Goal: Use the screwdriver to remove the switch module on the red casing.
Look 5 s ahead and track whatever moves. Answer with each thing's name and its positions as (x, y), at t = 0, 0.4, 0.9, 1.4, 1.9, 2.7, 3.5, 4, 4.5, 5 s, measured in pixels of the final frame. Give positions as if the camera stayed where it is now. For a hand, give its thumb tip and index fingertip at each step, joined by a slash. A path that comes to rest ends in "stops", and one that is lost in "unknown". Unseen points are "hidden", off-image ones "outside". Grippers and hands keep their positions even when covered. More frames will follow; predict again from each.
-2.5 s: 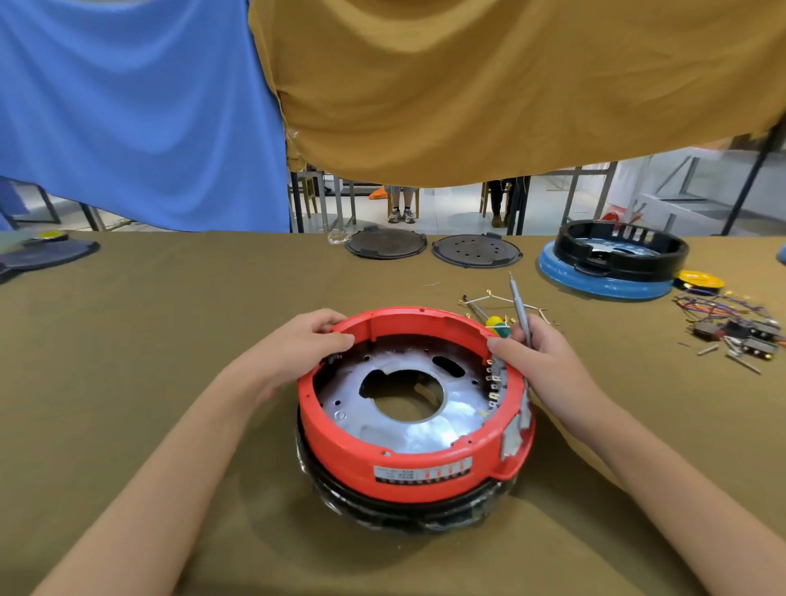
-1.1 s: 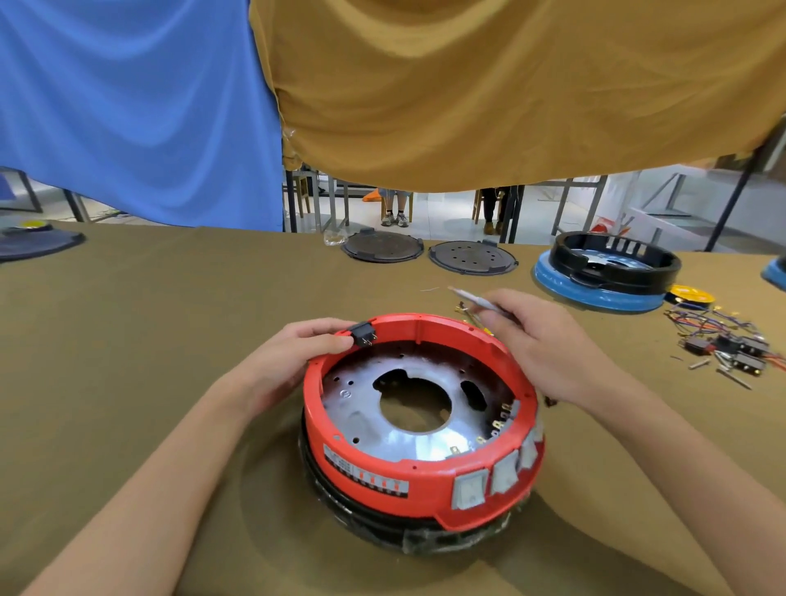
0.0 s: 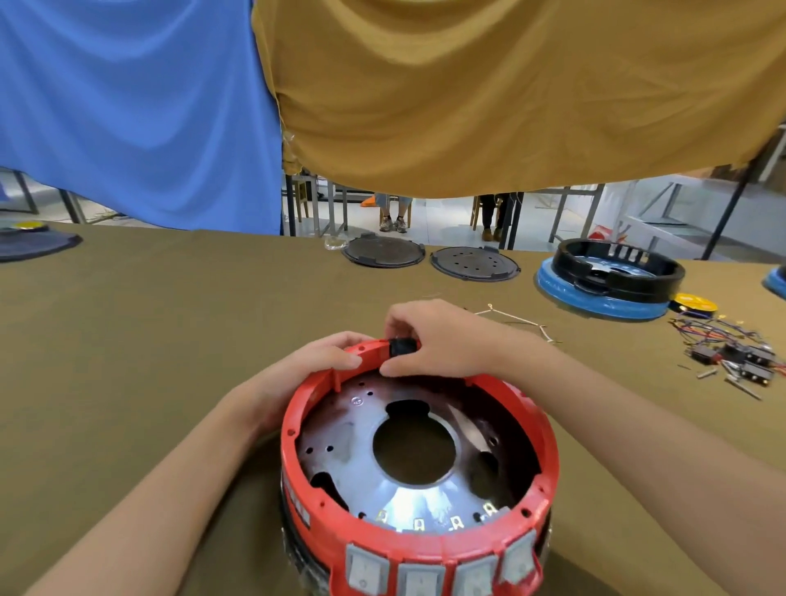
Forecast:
round red casing: (418, 465) (418, 472) (420, 472) (425, 474) (426, 472) (423, 468) (393, 445) (379, 431) stops
black power socket: (403, 348) (400, 347) (396, 342) (398, 346) (396, 348) (424, 309) hidden hidden (553, 370) hidden
left hand: (362, 369)/(381, 353) (364, 363)/(371, 351) (360, 367)/(377, 351) (362, 368)/(377, 351) (361, 367)/(377, 352) (359, 367)/(376, 348) (331, 355)/(353, 329) (320, 354)/(340, 329) (308, 331)/(325, 320) (440, 471)/(415, 480)
right hand: (381, 365)/(389, 340) (378, 351)/(399, 349) (383, 344)/(402, 344) (387, 359)/(403, 345) (386, 355)/(401, 344) (407, 284)/(412, 297) (524, 327)/(518, 351) (533, 344)/(538, 365) (547, 329)/(542, 333) (498, 355)/(510, 353)

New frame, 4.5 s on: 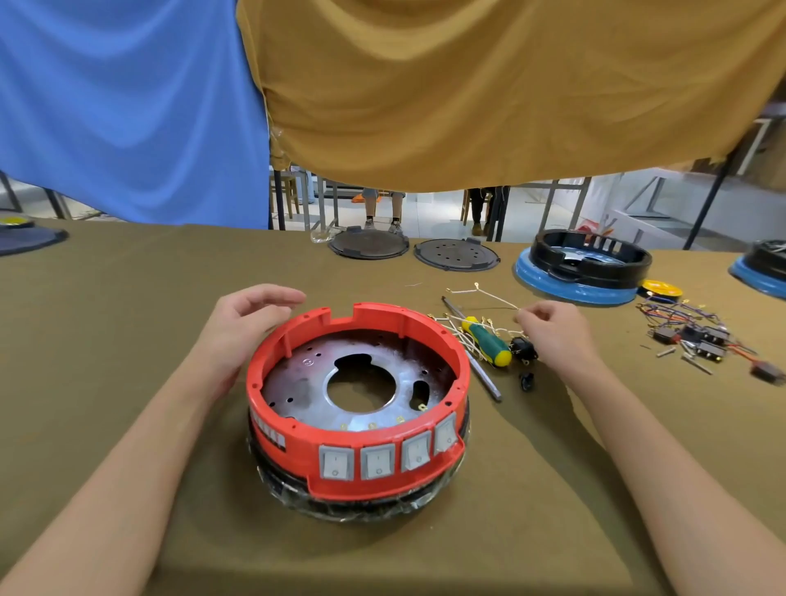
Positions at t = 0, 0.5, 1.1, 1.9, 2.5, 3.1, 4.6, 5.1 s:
round red casing: (359, 406) (360, 402) (337, 391) (333, 376) (341, 361) (348, 362) stops
thin gray screwdriver: (484, 376) (484, 376) (482, 374) (454, 339) (424, 376) (432, 370) (419, 372) (417, 374)
left hand: (288, 315)/(305, 304) (401, 430)/(383, 442) (398, 428)/(383, 430) (402, 415)/(406, 385) (384, 392)/(389, 379) (385, 401)/(390, 385) (389, 405)/(394, 382) (390, 406)/(394, 384)
right hand: (518, 312)/(513, 317) (471, 337)/(482, 335) (465, 342)/(483, 347) (466, 344)/(449, 323) (437, 372)/(425, 370) (409, 339)/(417, 352) (398, 302)/(436, 343) (417, 305)/(429, 349)

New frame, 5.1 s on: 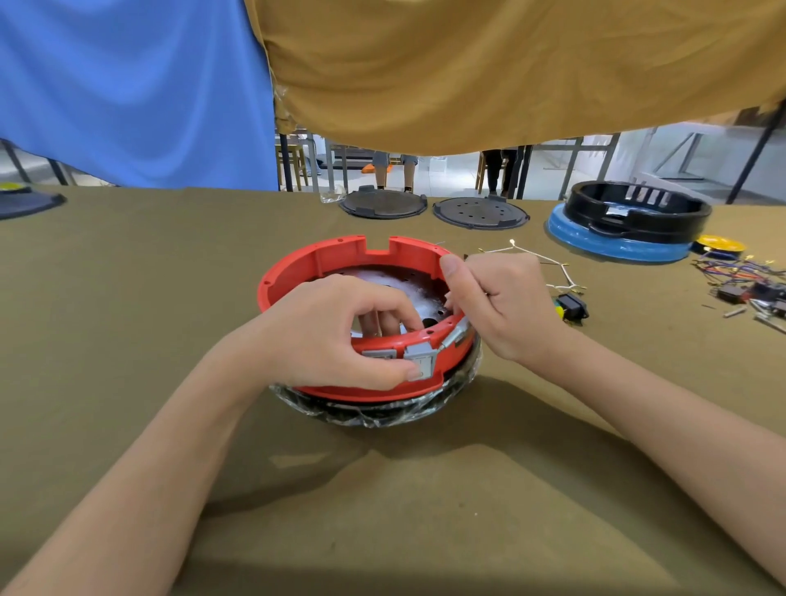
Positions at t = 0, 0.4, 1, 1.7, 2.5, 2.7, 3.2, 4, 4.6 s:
thin gray screwdriver: (458, 329) (453, 325) (467, 296) (444, 276) (407, 284) (403, 284) (412, 291) (427, 293) (406, 300)
left hand: (421, 370)/(425, 345) (419, 370)/(426, 344) (428, 362)/(426, 321) (441, 363)/(409, 329) (439, 365)/(390, 346) (434, 361)/(385, 346) (437, 360)/(400, 346) (440, 360)/(412, 335) (437, 362)/(403, 343)
right hand: (451, 250)/(462, 307) (434, 245)/(467, 301) (420, 297)/(460, 288) (396, 249)/(422, 246) (353, 247)/(388, 251) (347, 244)/(382, 252) (370, 249)/(403, 257) (387, 247)/(418, 256) (362, 260)/(391, 263)

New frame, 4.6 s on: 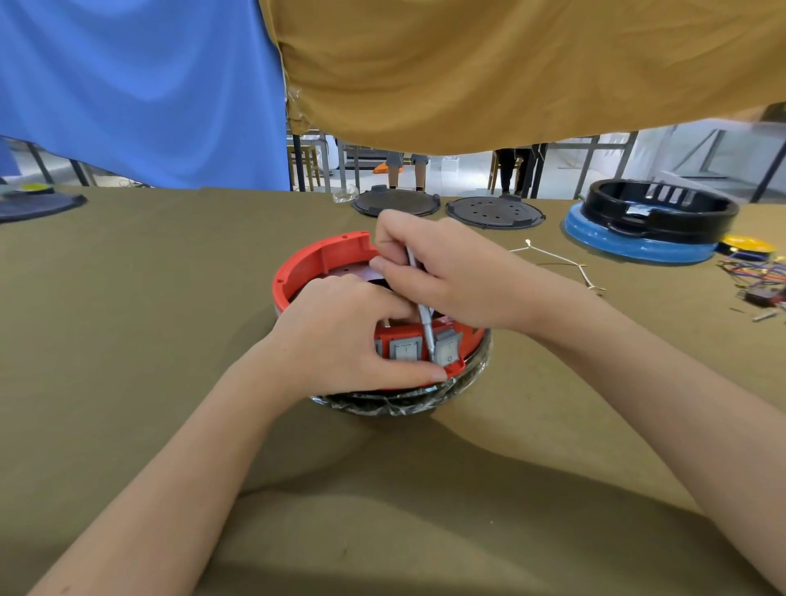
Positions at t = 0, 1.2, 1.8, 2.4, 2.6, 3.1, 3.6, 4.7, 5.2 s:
round red casing: (379, 320) (385, 319) (381, 320) (382, 320) (381, 321) (383, 321) (371, 312) (358, 309) (369, 310)
thin gray screwdriver: (421, 301) (458, 276) (469, 285) (473, 283) (468, 285) (476, 276) (486, 307) (529, 280) (501, 280)
gray rocker switch: (447, 348) (447, 348) (447, 348) (447, 348) (447, 348) (447, 348) (443, 331) (515, 317) (515, 317)
left hand: (453, 365)/(417, 345) (456, 365)/(419, 343) (456, 366)/(420, 342) (458, 367)/(424, 340) (457, 366)/(422, 341) (457, 376)/(430, 338) (458, 351)/(385, 338) (424, 347)/(422, 312) (432, 338)/(432, 310)
right hand: (376, 260)/(406, 263) (429, 232)/(455, 247) (445, 235)/(468, 255) (445, 242)/(465, 267) (441, 241)/(460, 263) (451, 227)/(474, 245) (424, 337)/(456, 321) (551, 226)/(505, 264) (512, 258)/(491, 274)

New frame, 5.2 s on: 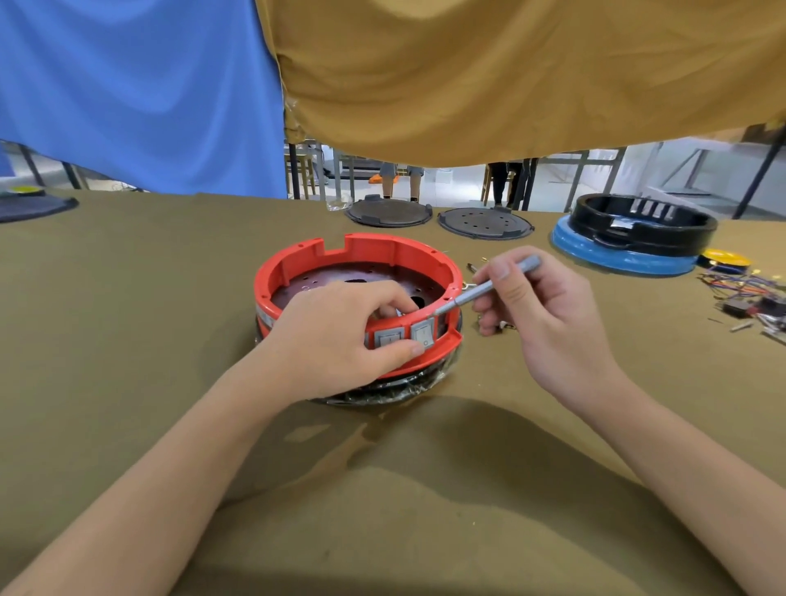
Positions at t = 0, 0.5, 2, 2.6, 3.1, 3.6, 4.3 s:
thin gray screwdriver: (486, 286) (437, 260) (435, 261) (434, 271) (432, 265) (433, 270) (438, 274)
left hand: (419, 343)/(420, 315) (424, 347)/(420, 314) (429, 346)/(421, 318) (430, 346)/(422, 318) (429, 349)/(422, 320) (428, 356)/(424, 319) (429, 358)/(425, 315)
right hand: (496, 266)/(477, 281) (418, 228)/(435, 264) (417, 219)/(432, 261) (414, 234)/(432, 267) (413, 218)/(435, 264) (425, 216)/(431, 268) (431, 222)/(430, 274)

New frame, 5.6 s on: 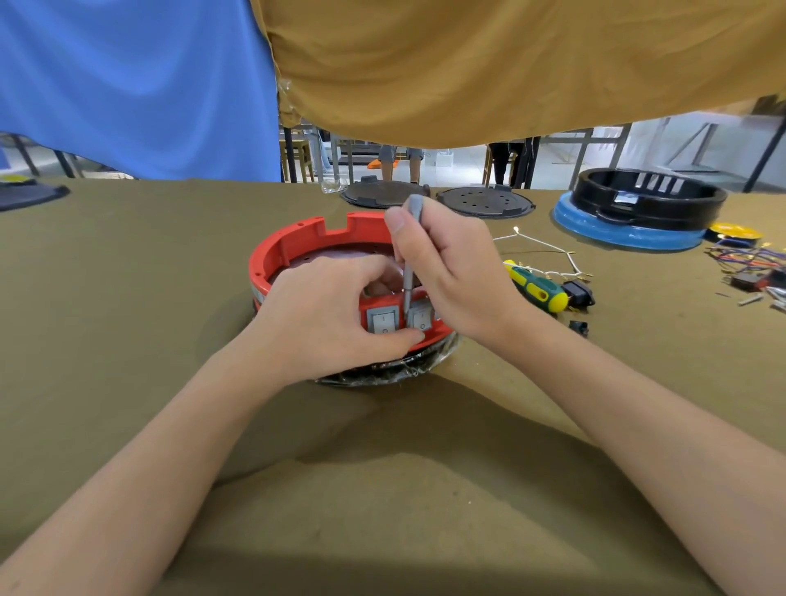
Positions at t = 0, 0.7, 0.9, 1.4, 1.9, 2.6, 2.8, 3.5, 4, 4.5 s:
thin gray screwdriver: (410, 256) (417, 257) (413, 257) (398, 261) (392, 260) (446, 246) (447, 246) (436, 247) (449, 249) (443, 256)
left hand: (425, 329)/(410, 292) (424, 329)/(385, 313) (426, 327)/(383, 312) (430, 327)/(389, 318) (429, 328)/(405, 308) (429, 333)/(372, 324) (428, 330)/(373, 319) (424, 330)/(383, 318) stops
right hand: (397, 207)/(404, 252) (407, 207)/(411, 253) (395, 211)/(408, 252) (372, 214)/(399, 256) (358, 217)/(394, 256) (436, 192)/(442, 243) (437, 196)/(441, 246) (425, 187)/(432, 255) (443, 203)/(436, 257) (442, 199)/(431, 262)

